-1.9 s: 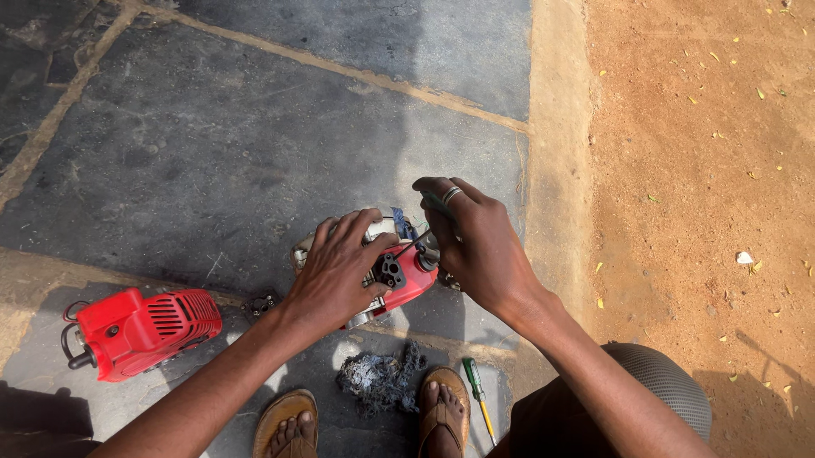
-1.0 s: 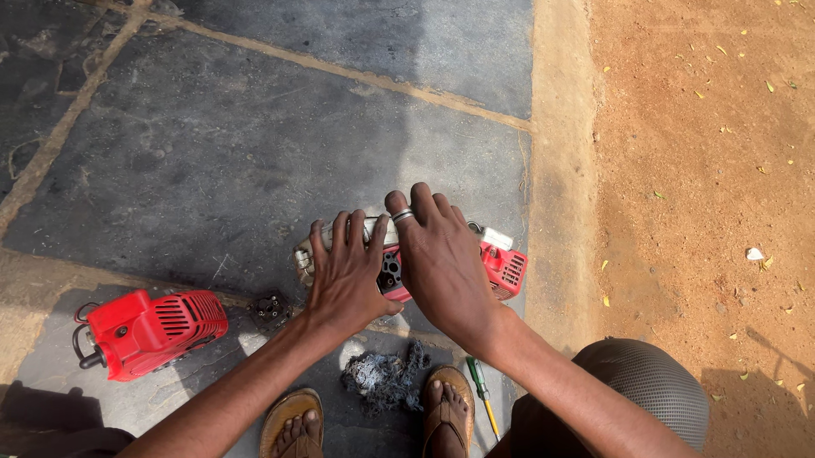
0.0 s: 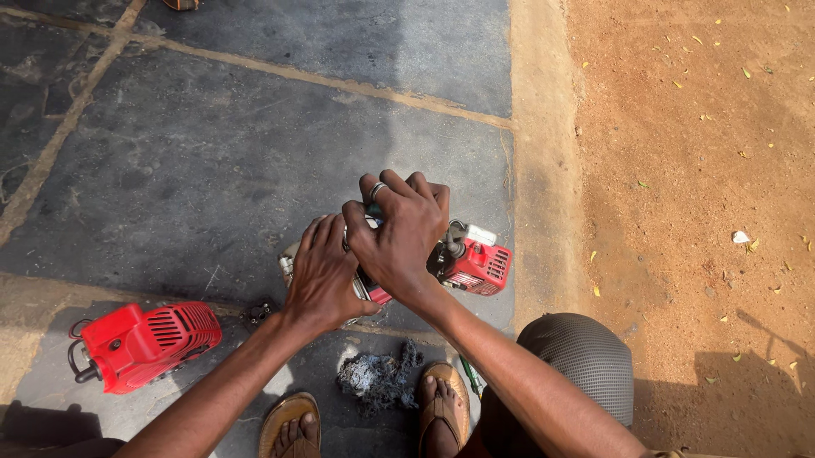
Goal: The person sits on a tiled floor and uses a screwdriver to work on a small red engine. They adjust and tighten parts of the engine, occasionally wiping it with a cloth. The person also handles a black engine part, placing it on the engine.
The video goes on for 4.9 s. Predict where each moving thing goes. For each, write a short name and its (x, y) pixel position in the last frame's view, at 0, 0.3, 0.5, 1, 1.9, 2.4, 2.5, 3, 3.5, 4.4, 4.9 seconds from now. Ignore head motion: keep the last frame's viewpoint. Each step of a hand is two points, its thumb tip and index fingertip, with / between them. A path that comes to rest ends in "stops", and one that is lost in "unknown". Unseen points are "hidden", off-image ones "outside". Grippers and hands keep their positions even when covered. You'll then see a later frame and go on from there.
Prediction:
green T-handle wrench: (373, 211) (374, 226) (381, 225) (382, 213) (388, 209) (394, 219) (403, 210) (388, 227) (369, 233) (390, 231) (377, 218)
left hand: (377, 310)/(359, 245) (374, 313)/(360, 238) (372, 314)/(366, 234) (368, 315)/(366, 237) (364, 320)/(370, 237) (362, 316)/(357, 255) (362, 317)/(369, 237) (360, 321)/(368, 236) (362, 317)/(361, 243) (370, 244)/(381, 238) (369, 233)/(376, 237)
right hand: (355, 207)/(364, 202) (351, 230)/(370, 224) (361, 240)/(392, 227) (363, 237)/(340, 196) (382, 238)/(386, 190) (363, 248)/(367, 220) (379, 230)/(408, 172) (387, 288)/(371, 240) (400, 228)/(375, 228) (397, 231)/(371, 222) (357, 234)/(391, 188)

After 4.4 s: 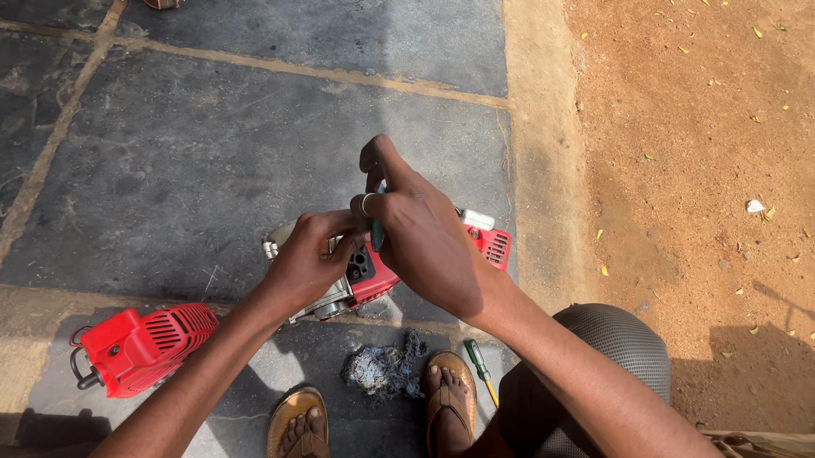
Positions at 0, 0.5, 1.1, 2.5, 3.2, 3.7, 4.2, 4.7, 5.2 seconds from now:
green T-handle wrench: (378, 223) (364, 210) (351, 220) (368, 225) (366, 216) (363, 220) (355, 205) (363, 222) (374, 233)
right hand: (383, 222)/(355, 214) (341, 227)/(374, 178) (368, 238)/(337, 172) (361, 238)/(354, 215) (374, 236)/(354, 195) (355, 220)/(340, 191) (346, 224)/(345, 191) (358, 234)/(344, 230) (368, 245)/(366, 247)

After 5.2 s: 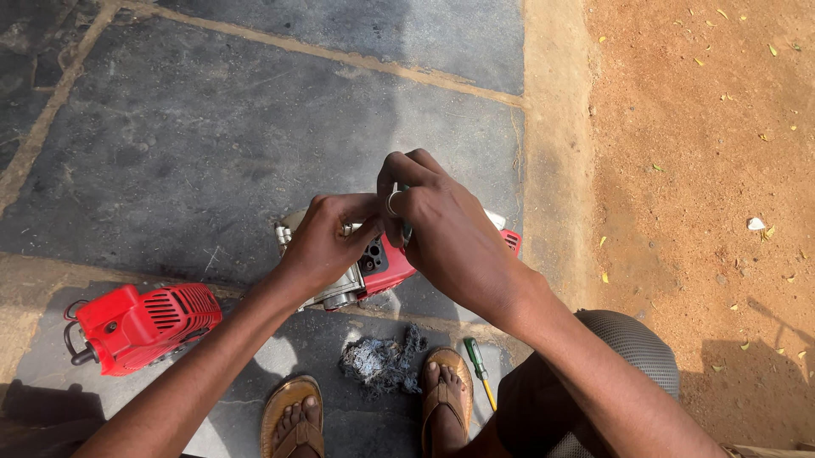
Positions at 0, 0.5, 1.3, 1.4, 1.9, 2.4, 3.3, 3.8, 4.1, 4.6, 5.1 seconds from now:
green T-handle wrench: (402, 219) (398, 205) (395, 191) (398, 194) (388, 211) (402, 211) (397, 205) (395, 208) (396, 186) (399, 191) (406, 200)
right hand: (399, 231)/(398, 233) (376, 195)/(412, 175) (382, 211)/(402, 161) (409, 227)/(404, 179) (410, 222)/(382, 200) (412, 220)/(388, 210) (408, 221)/(388, 214) (400, 202)/(383, 180) (412, 209)/(382, 190) (410, 273)/(425, 233) (374, 264)/(387, 270)

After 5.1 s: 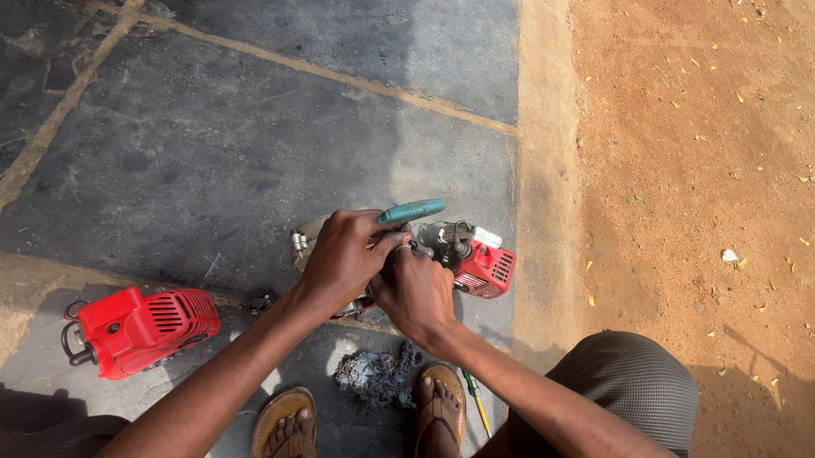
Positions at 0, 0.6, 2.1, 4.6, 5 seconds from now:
green T-handle wrench: (410, 212) (377, 133) (395, 180) hidden (382, 197)
black plastic engine part with holes: (384, 264) (390, 260) (412, 247) hidden (406, 230)
left hand: (403, 236)/(400, 232) (375, 181)/(382, 174) (398, 223)/(393, 230) unknown
right hand: (375, 274)/(387, 281) (392, 258)/(412, 251) (404, 260)/(405, 223) (427, 231)/(420, 225) (441, 234)/(429, 223)

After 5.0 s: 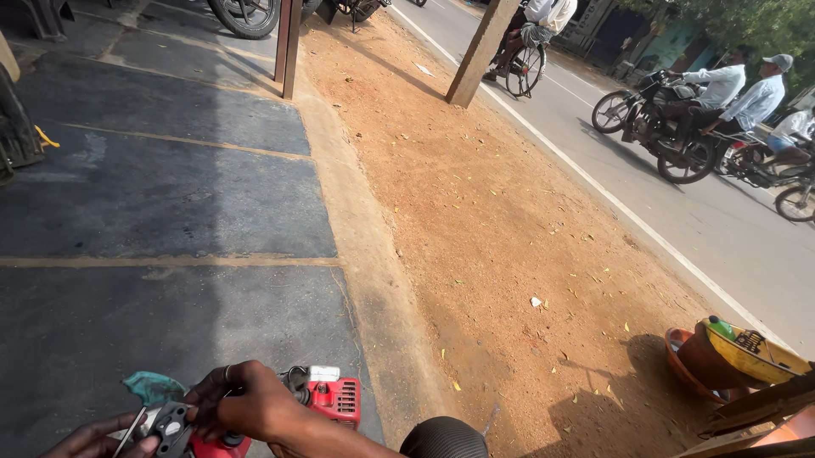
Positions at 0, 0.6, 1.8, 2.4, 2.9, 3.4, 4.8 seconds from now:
green T-handle wrench: (153, 391) (108, 406) (65, 393) (64, 381) (87, 363) (116, 352) (120, 377)
black plastic engine part with holes: (172, 427) (139, 436) (136, 457) hidden hidden hidden hidden
left hand: (147, 440)/(132, 429) (109, 457)/(124, 454) (81, 445)/(55, 445) (84, 428)/(53, 430) (91, 402)/(82, 393) (110, 384)/(116, 365) (111, 406)/(115, 412)
right hand: (204, 419)/(188, 412) (179, 417)/(163, 416) outside/(143, 457) (182, 445)/(189, 432) (194, 436)/(184, 407) (193, 434)/(185, 406) (192, 437)/(192, 408)

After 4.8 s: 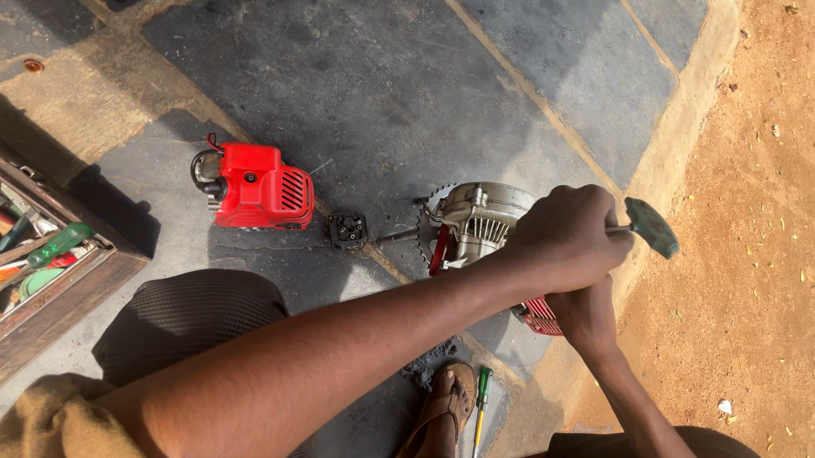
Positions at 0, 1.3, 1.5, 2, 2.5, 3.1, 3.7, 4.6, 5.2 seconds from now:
green T-handle wrench: (648, 228) (658, 233) (658, 235) (651, 232) (654, 228) (624, 245) (643, 238) (636, 235) (651, 241)
left hand: (626, 240)/(600, 238) (531, 269)/(550, 239) (496, 260)/(519, 238) (502, 263)/(519, 243) (498, 260)/(517, 239) (504, 273)/(515, 240) stops
right hand: (543, 276)/(556, 258) (657, 251)/(671, 221) (658, 257)/(670, 221) (651, 251)/(662, 219) (651, 245)/(660, 210) (619, 249)/(643, 245) (622, 253)/(643, 216) (635, 248)/(624, 202) (635, 254)/(639, 202)

